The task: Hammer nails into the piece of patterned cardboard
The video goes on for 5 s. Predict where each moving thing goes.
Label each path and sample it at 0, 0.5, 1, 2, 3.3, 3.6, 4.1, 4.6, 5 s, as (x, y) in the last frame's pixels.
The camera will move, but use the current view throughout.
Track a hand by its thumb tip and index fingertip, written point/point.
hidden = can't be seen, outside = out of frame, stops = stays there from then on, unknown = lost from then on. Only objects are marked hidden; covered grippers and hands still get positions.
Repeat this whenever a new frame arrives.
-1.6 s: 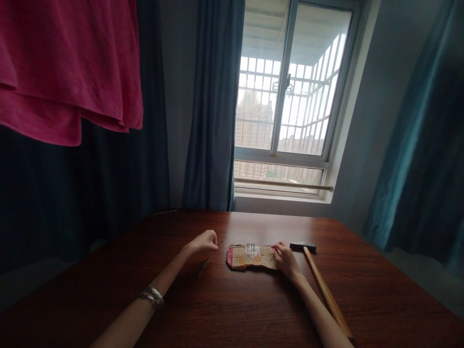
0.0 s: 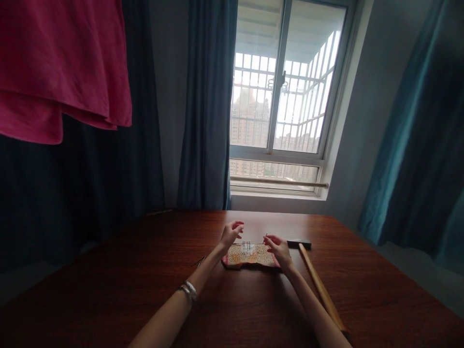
wooden-handled hammer: (315, 278) (315, 278) (315, 278) (315, 278) (313, 274) (315, 275) (301, 263) (273, 259) (271, 259)
thin steel nail: (265, 238) (255, 244) (250, 246) stops
left hand: (244, 228)/(245, 226) (244, 244)/(247, 235) (245, 244)/(248, 238) (253, 245)/(252, 243) stops
right hand: (266, 237)/(263, 238) (256, 241)/(254, 242) (252, 242)/(249, 244) (252, 246)/(251, 249) (309, 275)/(320, 279) (318, 282)/(321, 289) (303, 269)/(304, 271) (276, 264)/(276, 271) (273, 268)/(271, 275)

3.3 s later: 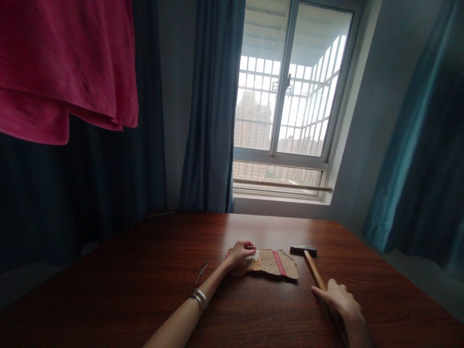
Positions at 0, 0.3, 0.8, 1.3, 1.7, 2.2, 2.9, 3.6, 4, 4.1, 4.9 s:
wooden-handled hammer: (320, 284) (323, 285) (309, 273) (282, 268) (279, 268) (274, 270) (274, 269) (272, 272) (276, 268) (280, 267) (317, 280)
right hand: (316, 285)/(328, 290) (326, 292)/(330, 301) (311, 279)/(312, 281) (285, 274)/(285, 281) (282, 278)/(279, 285) (279, 281)/(276, 290) (276, 278)/(274, 285) (275, 282)/(271, 287) (281, 277)/(276, 281) (283, 276)/(278, 275) (319, 287)/(317, 281)

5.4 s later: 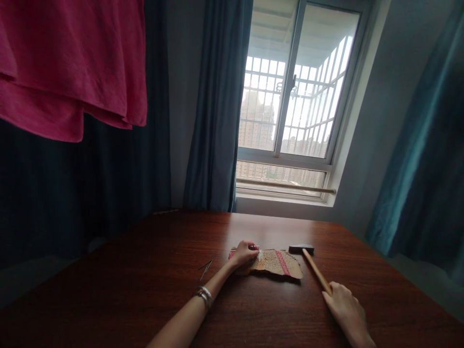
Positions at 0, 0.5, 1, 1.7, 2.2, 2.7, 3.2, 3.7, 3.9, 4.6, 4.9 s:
thin steel nail: hidden hidden hidden hidden (206, 266) (205, 265) (239, 243) (268, 246) (269, 247) (262, 249) (262, 250)
left hand: (258, 252)/(258, 252) (258, 252)/(258, 252) (259, 251)/(258, 252) (241, 233)/(245, 230) (203, 264)/(207, 264) (201, 266)/(202, 267) (238, 245)/(237, 247) (267, 251)/(266, 252) (263, 243)/(262, 244) (256, 238)/(258, 238) (259, 244)/(260, 242)
right hand: (329, 293)/(329, 295) (327, 292)/(329, 285) (276, 250)/(276, 252) (275, 256)/(273, 256) (275, 256)/(273, 256) (275, 257)/(273, 256) (277, 249)/(273, 249) (269, 247)/(266, 248) (270, 247)/(266, 248) (263, 247)/(261, 248) (264, 249)/(260, 250)

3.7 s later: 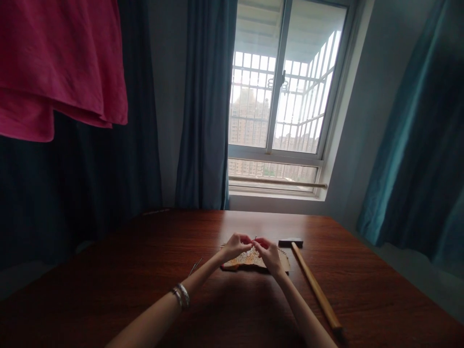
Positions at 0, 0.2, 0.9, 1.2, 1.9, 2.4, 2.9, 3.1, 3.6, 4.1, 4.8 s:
wooden-handled hammer: (310, 277) (310, 277) (310, 277) (310, 277) (310, 277) (310, 277) (310, 277) (310, 277) (312, 275) (281, 263) (269, 262)
left hand: (254, 246)/(253, 247) (250, 239)/(250, 239) (244, 234)/(247, 234) (247, 240)/(249, 238) (252, 244)/(251, 244) stops
right hand: (255, 242)/(253, 243) (256, 242)/(254, 243) (251, 242)/(249, 243) (251, 244)/(249, 245) (252, 247)/(248, 249) (253, 246)/(248, 247) (299, 254)/(302, 250) (305, 275)/(316, 272) (312, 280)/(314, 287) (290, 278)/(285, 285) (276, 272)/(274, 281)

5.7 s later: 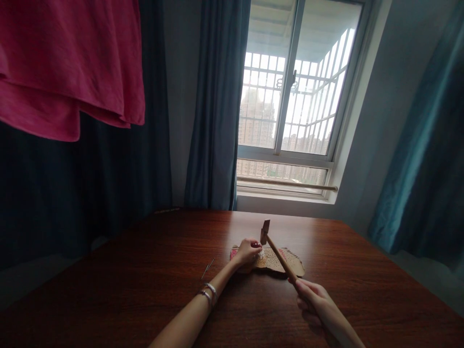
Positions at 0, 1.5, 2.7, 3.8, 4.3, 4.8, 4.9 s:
wooden-handled hammer: (286, 268) (286, 266) (290, 268) (283, 269) (317, 268) (351, 287) (350, 288)
left hand: (261, 249)/(261, 249) (261, 248)/(261, 250) (260, 249)/(259, 249) (261, 249)/(260, 249) (261, 247)/(260, 246) (247, 230)/(253, 237) (246, 230)/(252, 238)
right hand: (295, 278)/(294, 288) (295, 277)/(296, 289) (297, 280)/(300, 292) (292, 282)/(292, 294) (319, 285)/(315, 280) (354, 299)/(356, 297) (356, 300)/(356, 299)

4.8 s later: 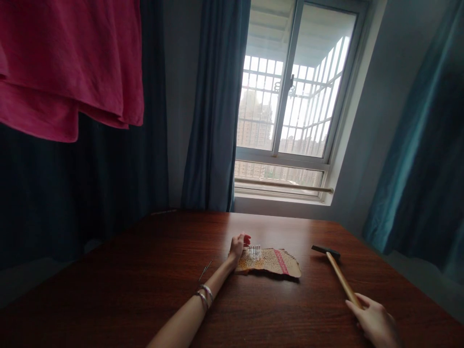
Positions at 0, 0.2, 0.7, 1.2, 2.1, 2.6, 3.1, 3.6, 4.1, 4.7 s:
thin steel nail: hidden hidden hidden (206, 271) (206, 271) (203, 270) (207, 269) (250, 246) (264, 258) (270, 249)
left hand: (245, 231)/(251, 238) (244, 231)/(250, 239) (245, 234)/(250, 240) (245, 235)/(250, 240) (207, 263)/(204, 265) (202, 272)/(201, 273) (206, 268)/(203, 270) (252, 249)/(249, 252) (265, 259)/(264, 264) (250, 244)/(251, 241)
right hand: (350, 298)/(351, 297) (351, 300)/(352, 299) (349, 301)/(354, 304) (295, 266)/(292, 261) (275, 263)/(271, 262) (275, 263)/(271, 263) (275, 263)/(271, 262) (268, 257)/(263, 254) (267, 259)/(262, 257) (271, 251)/(268, 248)

